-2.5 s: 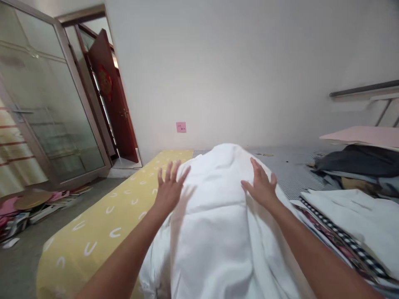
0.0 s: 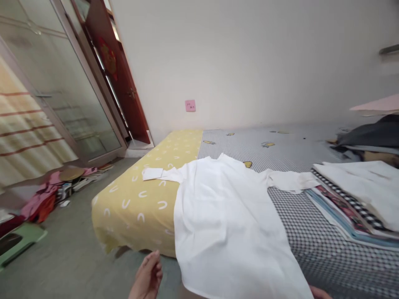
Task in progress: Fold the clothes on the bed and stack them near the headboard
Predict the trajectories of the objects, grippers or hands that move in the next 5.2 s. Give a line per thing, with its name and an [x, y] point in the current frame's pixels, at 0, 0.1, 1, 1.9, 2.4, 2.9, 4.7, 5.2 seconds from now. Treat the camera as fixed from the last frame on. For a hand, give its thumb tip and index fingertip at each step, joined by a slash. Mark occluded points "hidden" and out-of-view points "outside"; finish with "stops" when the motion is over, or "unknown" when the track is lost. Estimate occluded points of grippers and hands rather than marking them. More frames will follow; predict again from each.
white long-sleeved shirt: [228, 218] [228, 218] [228, 218] [220, 187] [223, 200] stops

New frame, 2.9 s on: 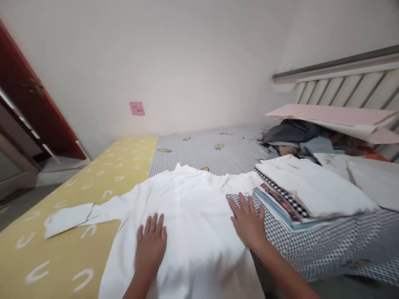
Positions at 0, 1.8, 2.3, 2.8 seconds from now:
white long-sleeved shirt: [184, 228] [184, 228] [184, 228] [179, 213]
right hand: [231, 215]/[227, 200] [172, 239]/[168, 225] [173, 242]/[169, 227] [173, 239]/[168, 225]

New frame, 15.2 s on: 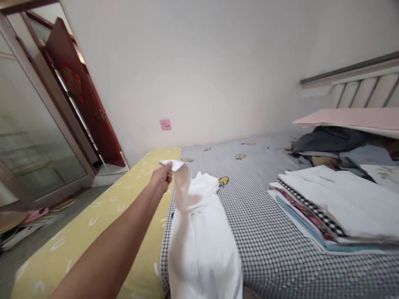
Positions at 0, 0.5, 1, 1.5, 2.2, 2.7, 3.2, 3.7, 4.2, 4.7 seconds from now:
white long-sleeved shirt: [203, 237] [206, 231] [207, 245] [207, 245] [207, 245] [210, 272] [216, 276] [215, 270] [217, 277] [210, 264]
left hand: [172, 162]/[170, 166] [192, 174]/[192, 178] [157, 263]/[163, 254] outside outside outside outside outside outside outside

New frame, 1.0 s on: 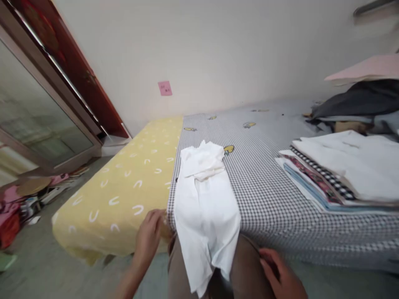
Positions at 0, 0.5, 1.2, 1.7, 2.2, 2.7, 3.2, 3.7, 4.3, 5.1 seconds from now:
white long-sleeved shirt: [206, 203] [206, 203] [206, 203] [209, 225] [214, 228] [213, 224] [215, 229] [209, 220] [206, 197] [206, 194]
left hand: [162, 218]/[166, 212] [189, 258]/[194, 261] outside/[185, 292] outside outside [245, 296]/outside [182, 282]/[187, 272] [192, 289]/[203, 293] [191, 197]/[189, 198] [181, 200]/[181, 187]
right hand: [262, 262]/[256, 254] [232, 241]/[230, 250] [277, 290]/[267, 267] [247, 264]/[244, 258] outside [274, 284]/[266, 274] [282, 273]/[260, 253] [243, 287]/[240, 298] [223, 200]/[221, 194] [224, 194]/[223, 186]

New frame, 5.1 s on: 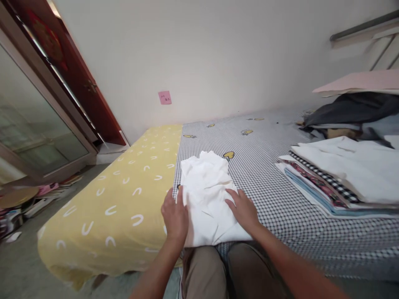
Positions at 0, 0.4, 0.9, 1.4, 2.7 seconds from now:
white long-sleeved shirt: [209, 199] [210, 201] [206, 200] [198, 200] [198, 200]
left hand: [183, 206]/[183, 192] [196, 208]/[199, 207] [197, 204]/[195, 187] [193, 194]/[192, 182] [178, 232]/[193, 221]
right hand: [227, 199]/[226, 191] [237, 189]/[235, 182] [230, 209]/[239, 212] [214, 200]/[209, 195] [259, 227]/[234, 215]

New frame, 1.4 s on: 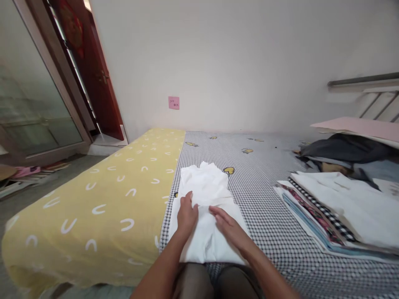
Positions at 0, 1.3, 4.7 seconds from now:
left hand: [191, 205]/[191, 192] [169, 244]/[187, 235] [161, 229]/[165, 213]
right hand: [215, 215]/[208, 209] [254, 251]/[230, 234] unknown

